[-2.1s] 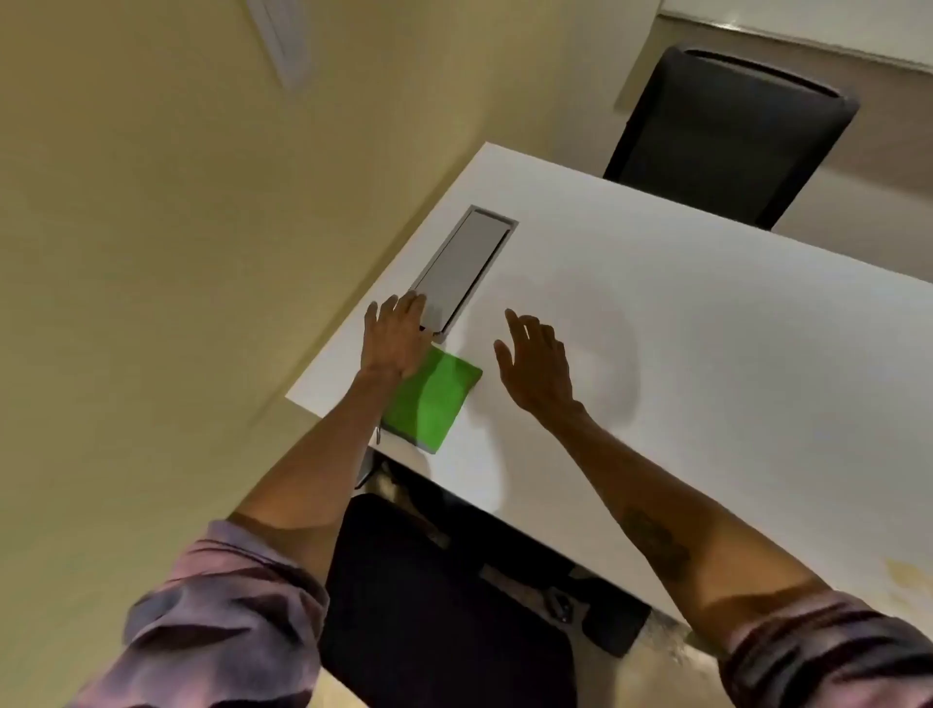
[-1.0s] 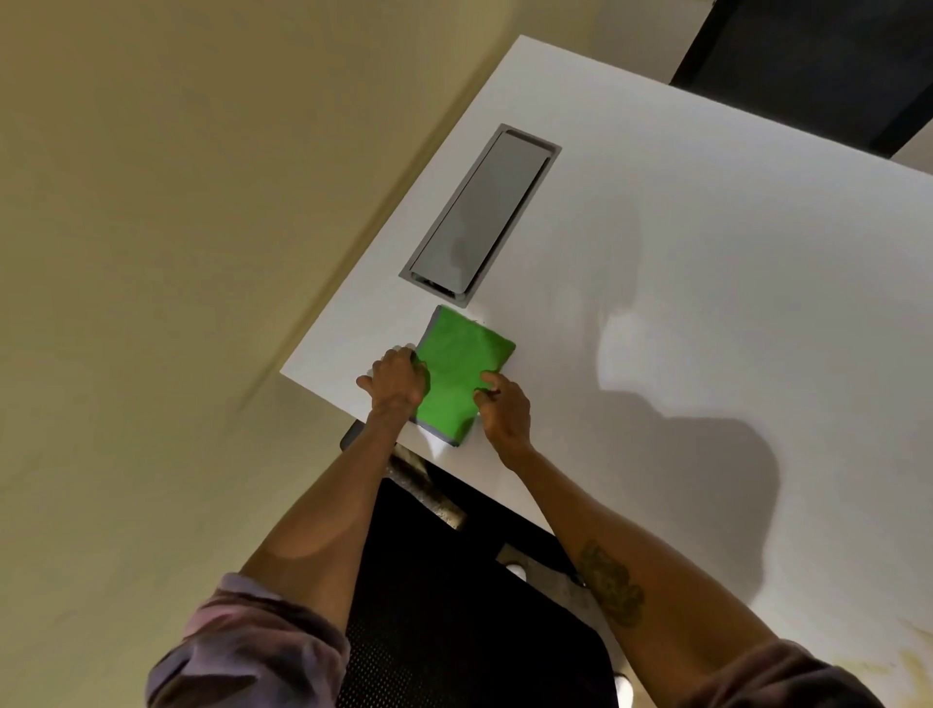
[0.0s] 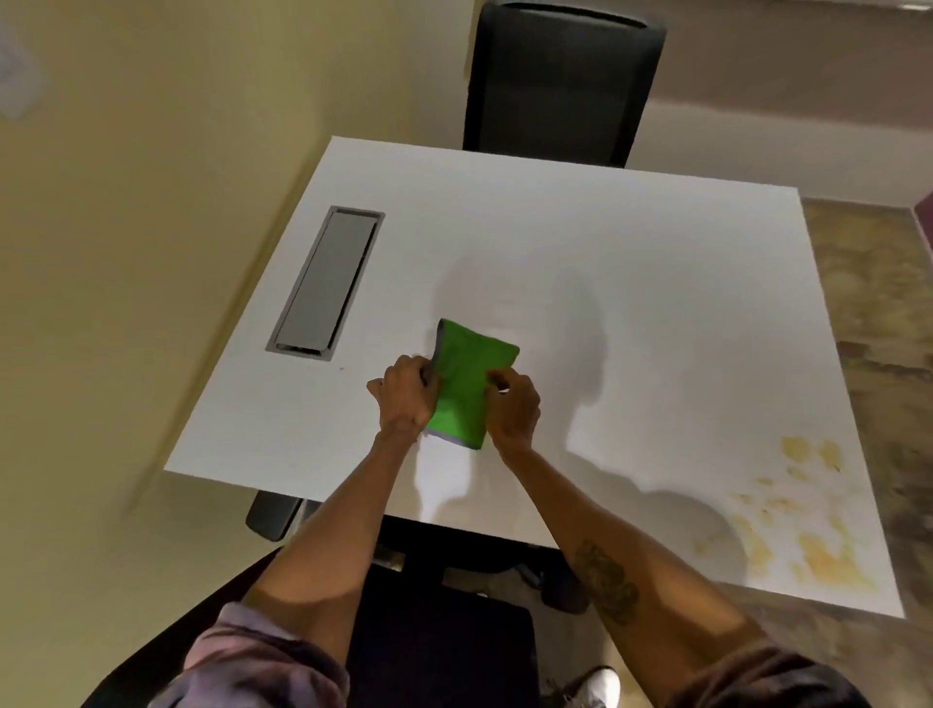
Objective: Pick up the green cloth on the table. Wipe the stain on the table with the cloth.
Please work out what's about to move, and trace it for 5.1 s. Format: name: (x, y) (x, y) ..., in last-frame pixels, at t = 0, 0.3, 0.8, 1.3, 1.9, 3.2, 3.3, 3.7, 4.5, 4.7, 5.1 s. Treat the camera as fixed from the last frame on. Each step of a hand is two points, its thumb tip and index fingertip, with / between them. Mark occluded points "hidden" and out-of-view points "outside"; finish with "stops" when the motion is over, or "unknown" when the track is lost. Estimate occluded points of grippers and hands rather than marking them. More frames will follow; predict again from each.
green cloth with grey trim: (468, 384) (580, 414) (750, 495) (855, 564) (829, 637) (762, 587) (755, 582) (755, 580) (905, 613) (900, 597) (893, 565)
left hand: (426, 369)/(430, 379) (545, 396)/(544, 401) (719, 472)/(708, 472) (816, 565)/(811, 562) (722, 517)/(704, 489) (725, 463)/(728, 431) (723, 459)/(725, 427) (728, 461)/(726, 428) (737, 466)/(724, 430) stops
right hand: (495, 388)/(489, 376) (607, 421)/(596, 407) (759, 472)/(761, 500) (857, 551)/(857, 577) (834, 639)/(825, 653) (776, 586)/(812, 614) (771, 584)/(796, 610) (771, 583)/(791, 606) outside outside/(928, 588) (915, 548)/(904, 557)

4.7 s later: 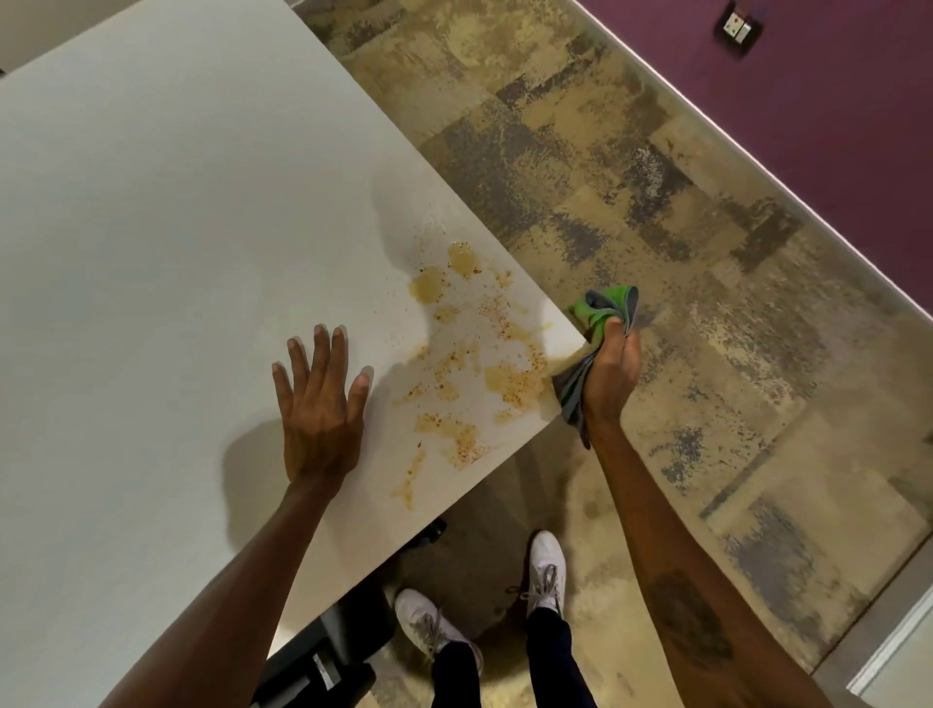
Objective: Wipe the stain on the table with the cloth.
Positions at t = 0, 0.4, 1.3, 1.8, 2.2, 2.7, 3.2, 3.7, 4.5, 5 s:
green cloth with grey trim: (595, 347) (568, 325) (456, 191) (473, 212) (523, 261) (574, 322) (611, 359) (612, 394) (487, 498) (610, 456)
right hand: (615, 322)/(610, 315) (570, 293)/(570, 309) (452, 157)/(447, 164) (467, 182)/(462, 197) (517, 233)/(510, 240) (575, 292)/(565, 307) (622, 353)/(616, 336) (612, 405)/(596, 416) (491, 525)/(493, 501) (608, 451)/(589, 451)

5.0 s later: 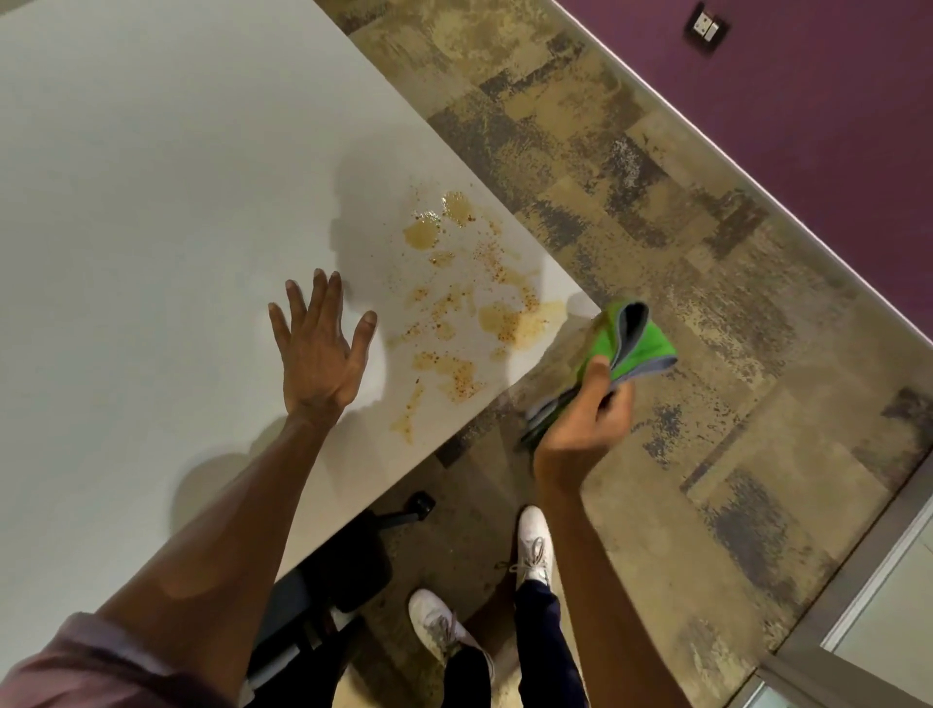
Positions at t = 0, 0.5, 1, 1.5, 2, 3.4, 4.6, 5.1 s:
green cloth with grey trim: (604, 366) (536, 275) (467, 185) (451, 183) (469, 213) (462, 228) (420, 217) (395, 216)
left hand: (368, 312)/(330, 279) (368, 312)/(332, 277) (369, 311)/(332, 275) (363, 313)/(332, 280) (360, 309)/(328, 274) (345, 306)/(318, 280) (328, 344)/(288, 309) (323, 345)/(287, 308)
right hand: (602, 362)/(584, 364) (524, 233)/(525, 223) (439, 148)/(444, 142) (418, 169)/(418, 128) (445, 213)/(424, 183) (437, 227)/(411, 198) (394, 203)/(404, 166) (360, 210)/(343, 181)

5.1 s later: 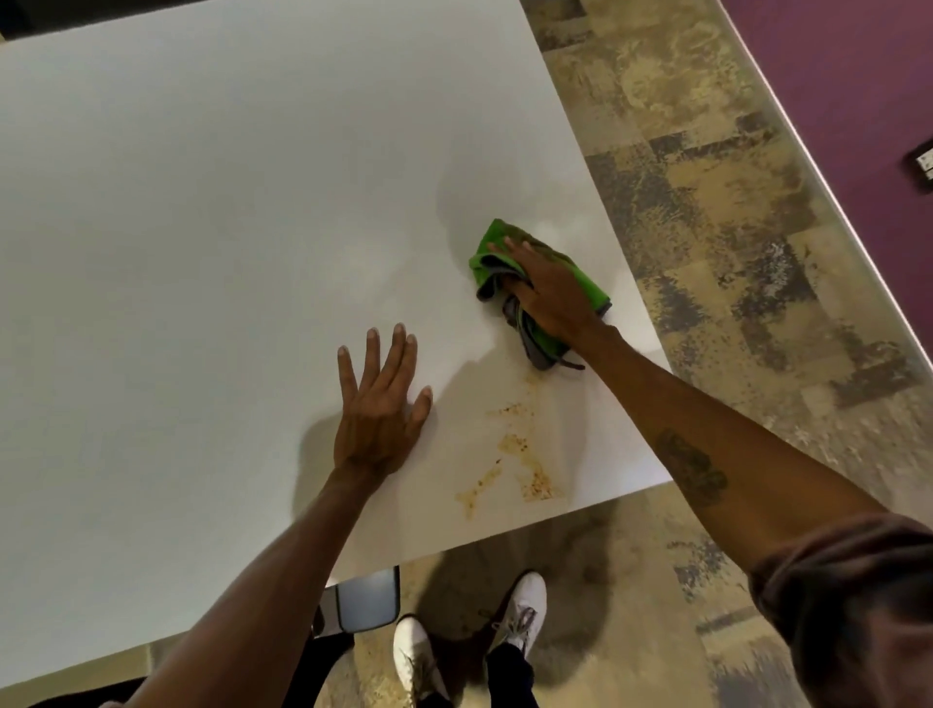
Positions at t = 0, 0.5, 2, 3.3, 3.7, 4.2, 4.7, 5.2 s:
green cloth with grey trim: (538, 292) (533, 403) (463, 355) (431, 545) (456, 543) (626, 500) (514, 532) (403, 554)
left hand: (424, 391)/(406, 342) (421, 392)/(406, 347) (351, 410)/(346, 366) (345, 456)/(344, 411) (351, 457)/(349, 414) (357, 459)/(355, 412) (354, 456)/(352, 407) (337, 457)/(338, 409)
right hand: (508, 276)/(503, 242) (507, 394)/(489, 357) (432, 343)/(427, 308) (409, 565)/(368, 557) (437, 570)/(399, 560) (605, 518)/(569, 492) (484, 549)/(454, 522) (369, 635)/(344, 591)

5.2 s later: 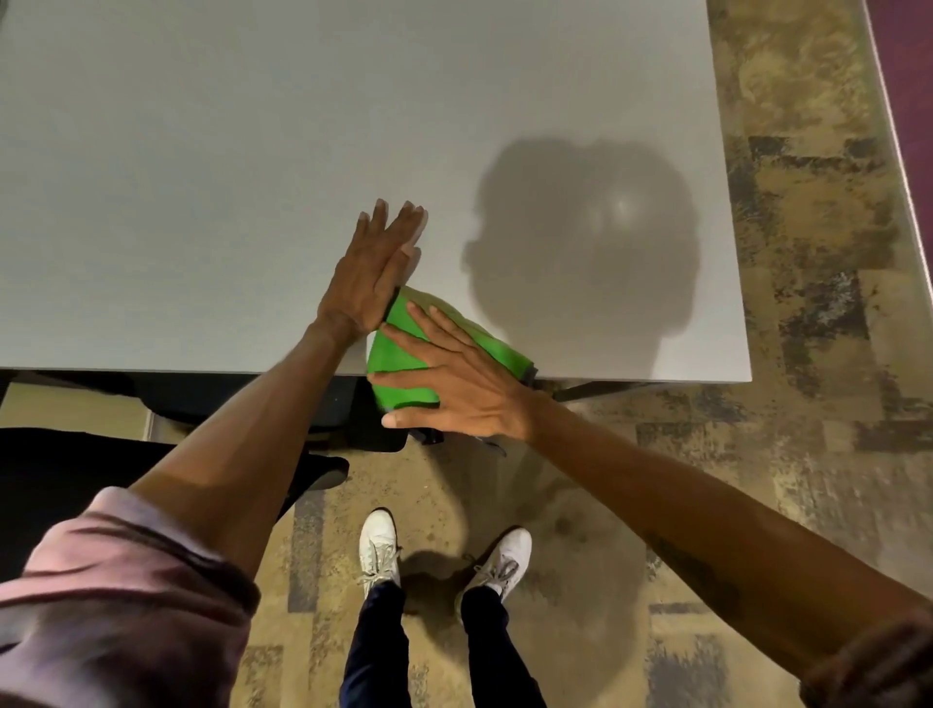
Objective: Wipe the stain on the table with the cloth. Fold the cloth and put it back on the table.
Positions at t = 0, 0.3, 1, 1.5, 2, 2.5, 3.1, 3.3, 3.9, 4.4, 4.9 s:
green cloth with grey trim: (439, 359) (441, 353) (552, 360) (694, 376) (828, 414) (759, 379) (712, 351) (701, 349) (460, 256) (163, 175) outside
left hand: (406, 247)/(415, 212) (405, 246)/(417, 218) (408, 248)/(404, 207) (423, 268)/(404, 233) (504, 302)/(471, 257) (643, 318)/(644, 330) (728, 287)/(722, 311) (813, 245)/(755, 298) (463, 203)/(482, 133) (93, 143)/(129, 96) outside
right hand: (392, 412)/(375, 376) (408, 388)/(387, 381) (515, 399)/(493, 385) (657, 406)/(634, 390) (774, 409)/(736, 376) (772, 304)/(782, 264) (778, 241)/(774, 198) (751, 228)/(758, 172) (550, 179)/(575, 95) (306, 126)/outside (57, 152)/(62, 125)

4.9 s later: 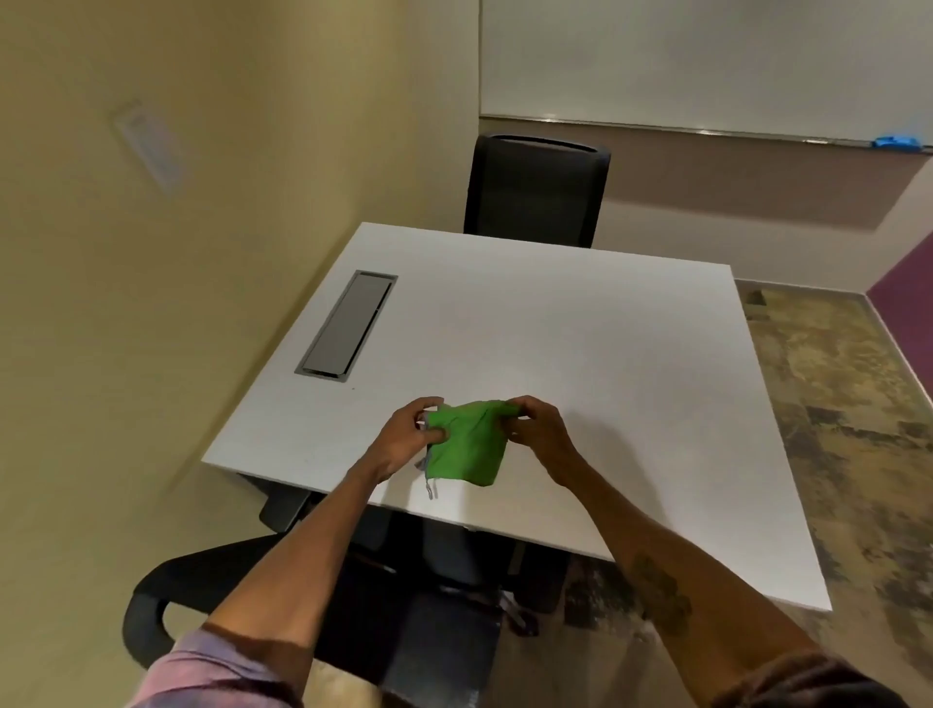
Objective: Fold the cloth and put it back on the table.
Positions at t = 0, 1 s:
green cloth with grey trim: (468, 441) (307, 441)
left hand: (443, 440)/(446, 408) (286, 424)/(288, 412)
right hand: (506, 427)/(504, 416) (344, 427)/(342, 418)

